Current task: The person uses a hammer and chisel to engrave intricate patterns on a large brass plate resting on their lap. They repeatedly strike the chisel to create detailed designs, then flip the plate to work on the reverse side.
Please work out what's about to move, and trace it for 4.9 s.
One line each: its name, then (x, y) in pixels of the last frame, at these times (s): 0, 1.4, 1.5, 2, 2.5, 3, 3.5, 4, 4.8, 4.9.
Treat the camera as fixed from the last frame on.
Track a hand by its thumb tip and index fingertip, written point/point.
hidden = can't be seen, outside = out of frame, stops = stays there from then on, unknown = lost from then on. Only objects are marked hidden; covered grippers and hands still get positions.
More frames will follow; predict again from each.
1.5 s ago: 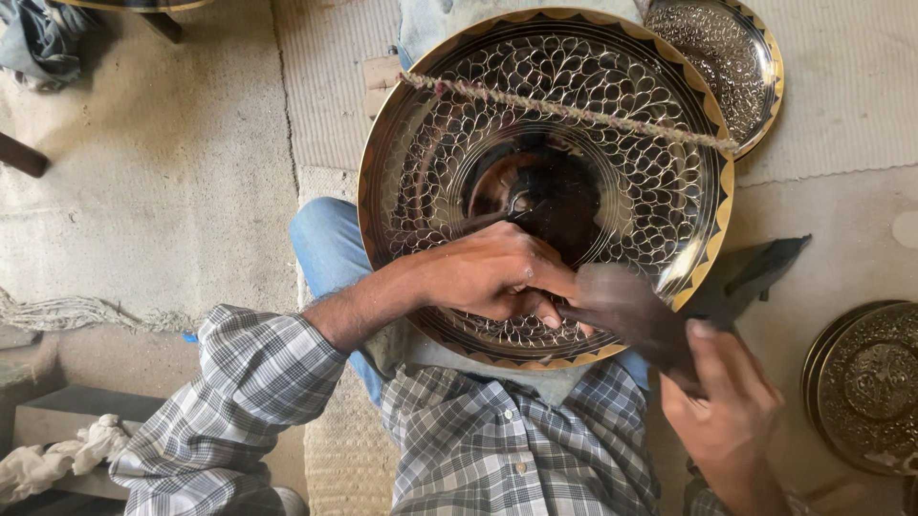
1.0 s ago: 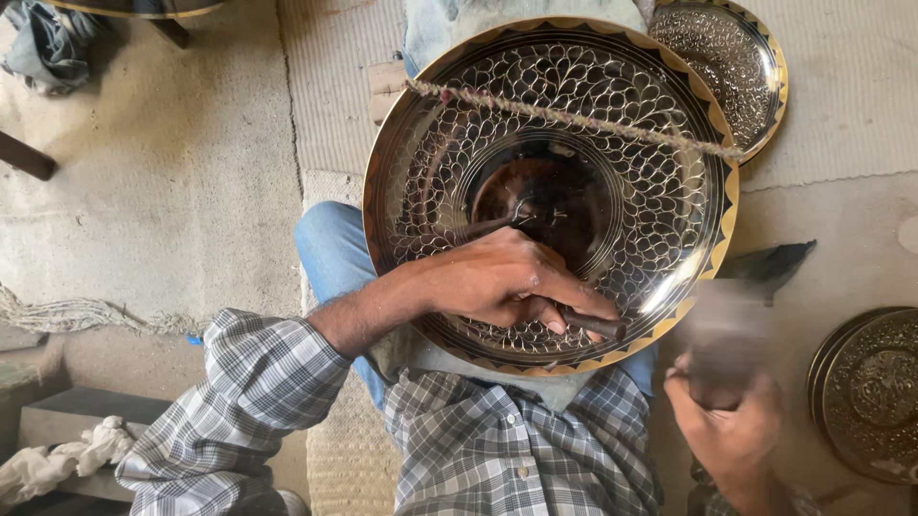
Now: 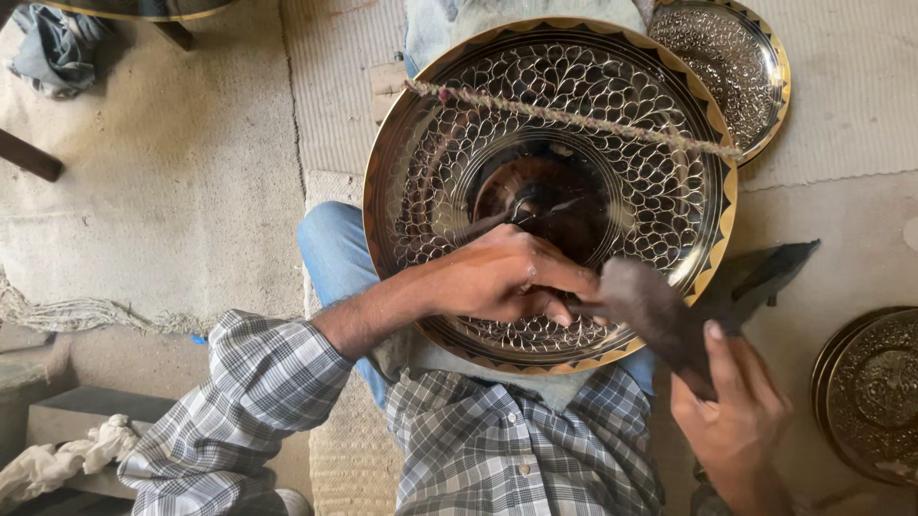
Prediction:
dark wooden mallet: (663, 322) (667, 350) (765, 389) (665, 348) (740, 383) (678, 345) (778, 396) (765, 315) (917, 228) (652, 258)
small metal chisel: (574, 305) (580, 321) (585, 324) (581, 325) (590, 328) (589, 321) (573, 243) (574, 264) stops
left hand: (572, 319)/(616, 296) (566, 330)/(611, 326) (564, 330)/(611, 326) (562, 331)/(603, 325) (564, 334)/(618, 326) (576, 321)/(628, 315) (574, 271)/(594, 224) (577, 287)/(586, 246) (576, 288)/(586, 248) (576, 289)/(582, 254)
right hand: (680, 369)/(706, 332) (671, 367)/(716, 365) (682, 365)/(715, 363) (688, 370)/(718, 353) (690, 374)/(703, 372) (686, 368)/(705, 353) (658, 361)/(690, 353) (688, 350)/(731, 333) (761, 308)/(796, 245) (754, 307)/(725, 244)

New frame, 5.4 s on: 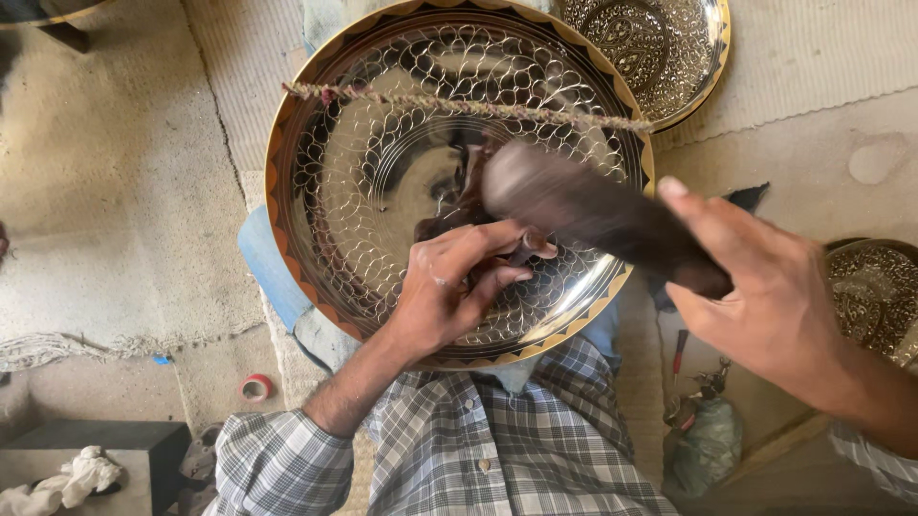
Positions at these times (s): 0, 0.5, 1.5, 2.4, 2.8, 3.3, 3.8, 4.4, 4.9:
dark wooden mallet: (605, 215) (589, 228) (613, 222) (626, 233) (626, 229) (602, 236) (657, 220) (663, 210) (639, 227)
small metal chisel: (522, 248) (513, 256) (519, 249) (530, 256) (532, 256) (523, 261) (537, 258) (532, 250) (504, 246)
left hand: (519, 273)/(521, 240) (520, 268)/(526, 231) (523, 264)/(531, 230) (518, 276)/(536, 238) (522, 274)/(537, 242) (525, 278)/(539, 243) (523, 280)/(542, 236) (526, 267)/(537, 231) (508, 270)/(509, 228)
right hand: (669, 267)/(684, 187) (693, 267)/(652, 193) (699, 275)/(680, 194) (674, 291)/(697, 214) (667, 286)/(689, 198) (680, 276)/(653, 205) (675, 288)/(699, 186) (673, 278)/(684, 190) (678, 271)/(693, 204)

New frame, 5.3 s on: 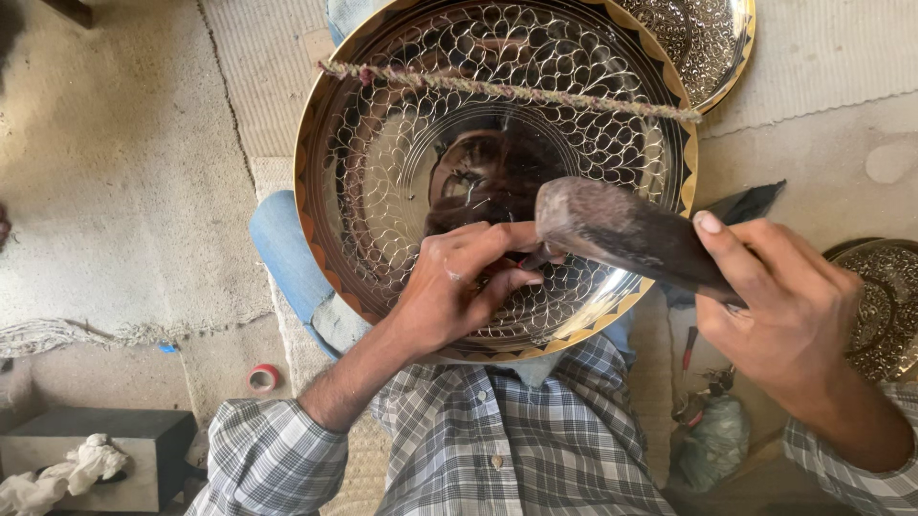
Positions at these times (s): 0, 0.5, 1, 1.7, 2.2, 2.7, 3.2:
dark wooden mallet: (638, 236) (666, 217) (617, 242) (697, 210) (622, 237) (792, 194) (641, 227)
small metal chisel: (535, 257) (539, 254) (533, 261) (545, 258) (538, 261) (540, 252) (511, 232)
left hand: (529, 274)/(542, 240) (530, 275)/(544, 241) (527, 278)/(546, 244) (531, 280)/(545, 242) (530, 276)/(549, 243) (528, 271)/(542, 229) (520, 250)/(527, 221)
right hand: (716, 262)/(707, 210) (688, 286)/(729, 204) (692, 265)/(675, 216) (689, 286)/(736, 186) (703, 272)/(680, 213) (707, 268)/(777, 203) (687, 293)/(699, 210)

